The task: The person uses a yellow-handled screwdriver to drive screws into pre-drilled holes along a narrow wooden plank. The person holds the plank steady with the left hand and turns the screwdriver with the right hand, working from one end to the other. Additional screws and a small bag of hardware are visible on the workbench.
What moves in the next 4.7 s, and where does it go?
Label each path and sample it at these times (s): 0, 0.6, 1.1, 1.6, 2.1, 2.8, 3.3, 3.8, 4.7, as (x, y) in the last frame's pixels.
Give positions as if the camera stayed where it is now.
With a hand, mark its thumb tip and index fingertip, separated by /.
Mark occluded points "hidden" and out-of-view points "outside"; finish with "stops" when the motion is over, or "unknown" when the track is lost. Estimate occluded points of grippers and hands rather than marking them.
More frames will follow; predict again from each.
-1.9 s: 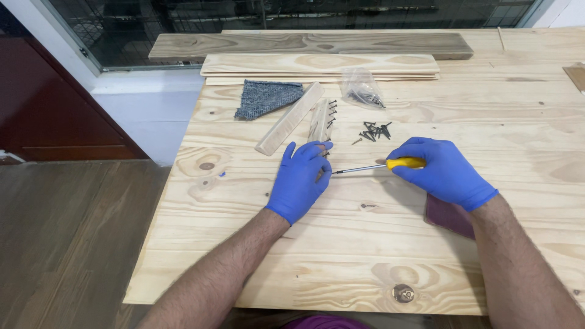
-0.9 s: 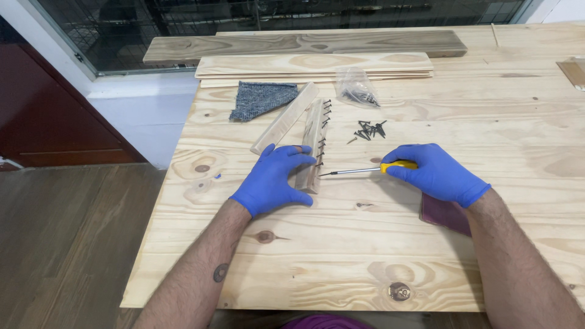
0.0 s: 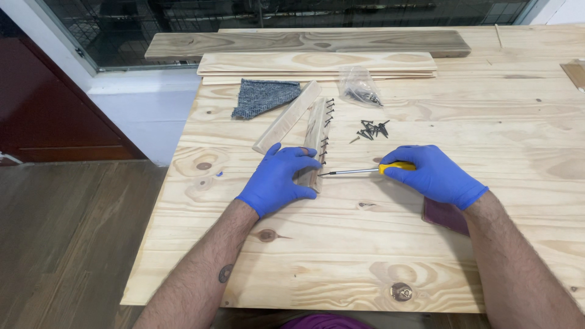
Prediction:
yellow-handled screwdriver: (382, 169) (380, 156) (372, 160) (381, 176) (388, 165) (381, 169) (379, 160) (383, 166) (383, 165)
black screw: (324, 174) (323, 172) (325, 187) (331, 171) (328, 169) (323, 167) (327, 157) (328, 174) (327, 173)
left hand: (314, 199)/(315, 169) (307, 196)/(316, 160) (311, 199)/(313, 164) (322, 188)/(326, 192) (319, 165)/(319, 166) (322, 168)/(320, 171) (325, 175)/(321, 165) (316, 203)/(310, 169) (315, 201)/(308, 171)
right hand: (391, 176)/(388, 173) (403, 162)/(394, 146) (396, 148)/(388, 150) (387, 176)/(382, 163) (396, 168)/(385, 162) (387, 173)/(378, 165) (385, 172)/(378, 159) (393, 175)/(385, 163) (393, 176)/(387, 165)

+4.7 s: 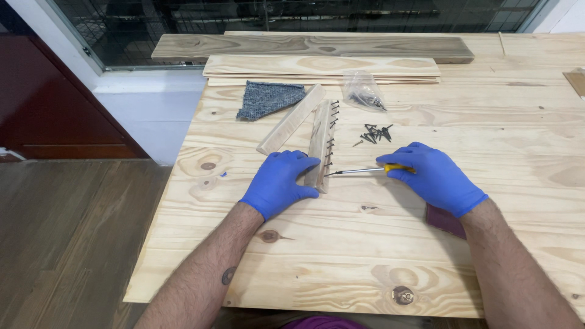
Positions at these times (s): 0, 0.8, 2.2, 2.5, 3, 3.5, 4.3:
yellow-handled screwdriver: (387, 168) (394, 160) (387, 161) (388, 161) (377, 165) (372, 166) (370, 155)
black screw: (330, 175) hidden (323, 166) (322, 168) (321, 170) stops
left hand: (318, 202)/(312, 172) (329, 199)/(335, 183) (318, 170)/(322, 161) (317, 171)/(320, 164) (316, 173)/(323, 152) (317, 174)/(322, 154) (302, 189)/(308, 147)
right hand: (396, 179)/(390, 167) (408, 175)/(400, 159) (401, 176)/(396, 161) (402, 177)/(395, 163) (392, 176)/(387, 165) (399, 177)/(379, 165) (401, 146)/(398, 136)

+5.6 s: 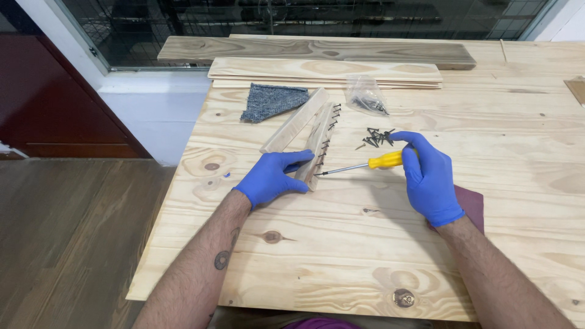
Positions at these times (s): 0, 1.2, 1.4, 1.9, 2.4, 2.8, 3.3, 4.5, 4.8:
yellow-handled screwdriver: (372, 164) (363, 168) (362, 167) (359, 166) (443, 123) (449, 124) (386, 139) (372, 173) (370, 172)
grey-blue cloth: (271, 101) (275, 100) (272, 100) (378, 293) (453, 285) (471, 292) stops
left hand: (304, 191)/(308, 158) (252, 126)/(268, 106) (253, 106)/(265, 99) (368, 259)/(368, 255) (442, 255)/(426, 234) outside/(501, 304) (473, 322)/(493, 297) (305, 198)/(309, 167) (303, 198)/(308, 170)
right hand: (404, 156)/(392, 139) (387, 164)/(384, 140) (387, 165)/(383, 139) (386, 160)/(380, 143) (487, 118)/(464, 116) (499, 118)/(477, 115) (427, 135)/(411, 132) (402, 167)/(394, 164) (400, 168)/(392, 165)

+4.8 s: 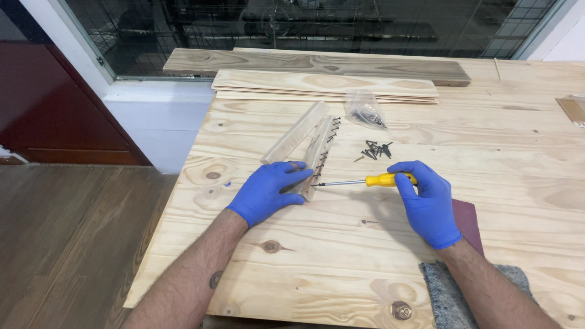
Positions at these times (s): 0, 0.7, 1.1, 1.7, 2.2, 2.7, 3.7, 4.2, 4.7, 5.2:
yellow-handled screwdriver: (368, 181) (364, 182) (363, 184) (362, 182) (362, 184) (362, 183) (360, 185) (360, 184) (364, 185) (408, 143)
right hand: (398, 178)/(390, 174) (391, 180)/(388, 173) (393, 173)/(384, 174) (394, 176)/(383, 166) (394, 175)/(381, 170) (393, 174)/(382, 172) (388, 183)/(381, 160) (391, 184)/(386, 161) (394, 180)/(381, 181) (431, 152)/(427, 142)

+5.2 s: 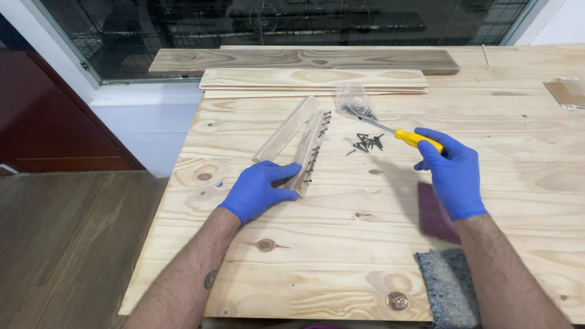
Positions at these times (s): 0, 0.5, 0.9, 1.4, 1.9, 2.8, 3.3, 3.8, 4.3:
yellow-handled screwdriver: (399, 133) (382, 145) (385, 148) (394, 147) (400, 145) (362, 173) (364, 172) (362, 175) (359, 178)
black screw: hidden hidden hidden (368, 144) (367, 140) (304, 178) stops
left hand: (297, 197)/(298, 169) (296, 198)/(296, 173) (296, 199)/(297, 173) (297, 199)/(297, 172) (295, 196)/(297, 167) (317, 194)/(312, 167) (310, 184)/(310, 176) (309, 184)/(313, 175) (303, 181)/(306, 175)
right hand: (421, 142)/(417, 132) (397, 156)/(401, 139) (400, 156)/(403, 140) (409, 151)/(412, 138) (422, 144)/(419, 137) (395, 174)/(389, 162) (398, 171)/(391, 160) (393, 178)/(389, 166) (384, 180)/(377, 175)

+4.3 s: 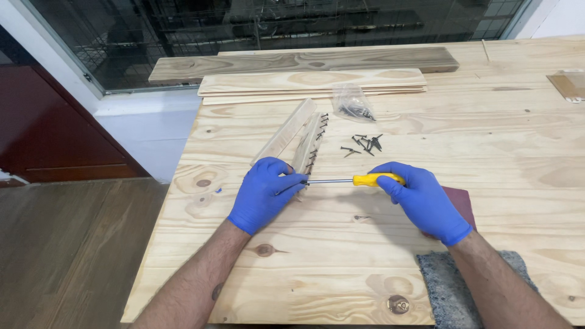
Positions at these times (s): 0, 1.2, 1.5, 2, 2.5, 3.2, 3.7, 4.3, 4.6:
left hand: (300, 185)/(303, 178) (294, 203)/(294, 181) stops
right hand: (381, 181)/(375, 177) (388, 184)/(380, 172) (385, 174)/(386, 181) (387, 175)/(375, 173) (385, 181)/(373, 164) stops

